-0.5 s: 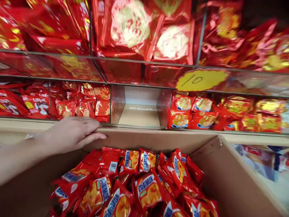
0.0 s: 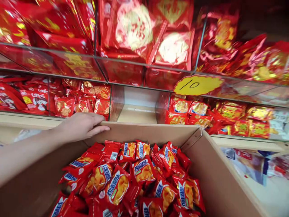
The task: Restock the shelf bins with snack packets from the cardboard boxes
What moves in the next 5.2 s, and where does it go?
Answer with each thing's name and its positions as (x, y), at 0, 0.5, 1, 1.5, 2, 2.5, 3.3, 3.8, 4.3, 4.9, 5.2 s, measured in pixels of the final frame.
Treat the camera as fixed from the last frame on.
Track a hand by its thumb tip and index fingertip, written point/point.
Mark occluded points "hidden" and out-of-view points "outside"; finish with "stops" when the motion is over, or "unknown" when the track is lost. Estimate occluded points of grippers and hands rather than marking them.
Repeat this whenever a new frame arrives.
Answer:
open cardboard box of snack packets: (129, 175) (127, 182) (128, 156) stops
red snack packet with blue label: (169, 157) (169, 157) (162, 164) (128, 120) (121, 122) (124, 125) (144, 108) (129, 103) (128, 104) (127, 101) (128, 100)
left hand: (108, 128)/(98, 127) (109, 134)/(97, 130) (107, 134)/(117, 127) (123, 117)/(128, 112) (113, 110)/(119, 115) (113, 111)/(117, 116) (118, 123)/(126, 114) (120, 142)/(126, 127) (122, 140)/(125, 129) (121, 134)/(126, 127) (121, 134)/(127, 127)

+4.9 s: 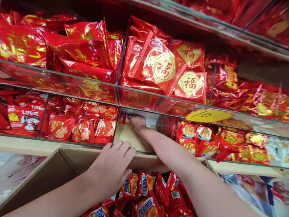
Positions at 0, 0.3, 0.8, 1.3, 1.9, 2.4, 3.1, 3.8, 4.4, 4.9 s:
red snack packet with blue label: (129, 119) (131, 119) (128, 119) (130, 125) (130, 121) stops
red snack packet with blue label: hidden hidden hidden hidden hidden hidden hidden (155, 189) (153, 178) (127, 122)
left hand: (130, 166)/(134, 155) (129, 166)/(135, 156) (131, 170)/(135, 155) (130, 173)/(134, 157) (130, 172)/(134, 157) (130, 172)/(134, 157) (126, 166)/(137, 154) (146, 199)/(151, 163) (136, 169)/(141, 162) (125, 184)/(135, 160)
right hand: (130, 121)/(132, 119) (126, 126)/(127, 123) (131, 121)/(129, 117) (130, 125)/(131, 122) (131, 120)/(131, 117) (133, 119)/(134, 118) (145, 211)/(142, 209) (158, 207)/(149, 175) (162, 189)/(152, 163) (128, 133)/(126, 118)

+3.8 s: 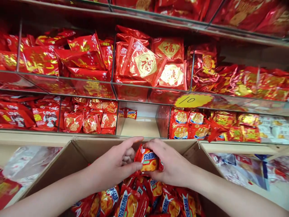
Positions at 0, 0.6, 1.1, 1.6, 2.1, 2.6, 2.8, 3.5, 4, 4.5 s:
red snack packet with blue label: (148, 159) (147, 153) (127, 116) (130, 115) stops
red snack packet with blue label: (147, 166) (147, 166) (147, 166) (147, 166) (147, 166) (147, 166) (147, 166) (148, 172) (143, 148) (138, 146)
left hand: (140, 163)/(144, 141) (132, 145)/(136, 141) (126, 160)/(133, 142) (128, 155)/(133, 142) (129, 156)/(134, 142) (128, 157)/(134, 142) (127, 153)/(133, 141) (127, 152)/(136, 139) (138, 145)/(140, 133) (135, 138)/(137, 138)
right hand: (151, 171)/(143, 150) (153, 159)/(145, 141) (129, 125)/(126, 113) (127, 118)/(132, 111) (129, 119)/(134, 111) (128, 114)/(132, 110) (129, 121)/(131, 118) (148, 177)/(146, 167) (147, 146)/(149, 143) (147, 146)/(148, 144)

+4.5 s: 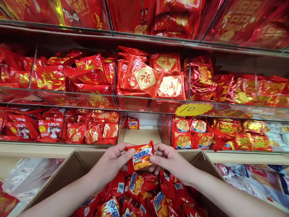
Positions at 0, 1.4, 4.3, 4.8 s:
red snack packet with blue label: (141, 157) (130, 127) (123, 144) (123, 144)
left hand: (137, 149)/(139, 150) (131, 163)/(135, 155) (132, 171)/(134, 159) (132, 171)/(134, 159)
right hand: (150, 158)/(150, 155) (133, 131)/(135, 125) unknown

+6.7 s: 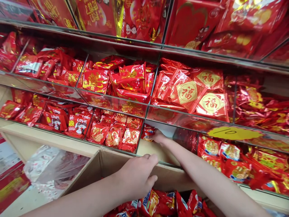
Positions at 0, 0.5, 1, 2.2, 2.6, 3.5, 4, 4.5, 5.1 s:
red snack packet with blue label: (149, 133) (149, 133) (148, 132) (148, 133) (148, 133) (153, 154) (152, 154) (158, 167) (149, 132)
left hand: (154, 176)/(156, 168) (155, 176)/(157, 168) (155, 176)/(157, 168) (156, 177)/(159, 169) (156, 175)/(158, 167) (158, 154)/(157, 143) (156, 153)/(155, 144) (163, 167)/(161, 154) (148, 156)/(148, 157)
right hand: (146, 137)/(148, 132) (149, 138)/(153, 129) (149, 138)/(154, 126) (150, 136)/(150, 137) (148, 140)/(149, 138) (165, 162)/(161, 148) (169, 155)/(168, 158) (169, 169)/(163, 150) (152, 128)/(153, 129)

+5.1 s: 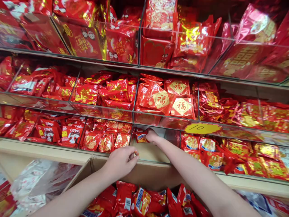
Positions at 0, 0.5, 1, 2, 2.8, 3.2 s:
right hand: (143, 132)/(145, 134) (142, 140)/(146, 132) (141, 141)/(144, 132) (141, 139)/(147, 132) (143, 142)/(146, 133) (141, 137)/(146, 133)

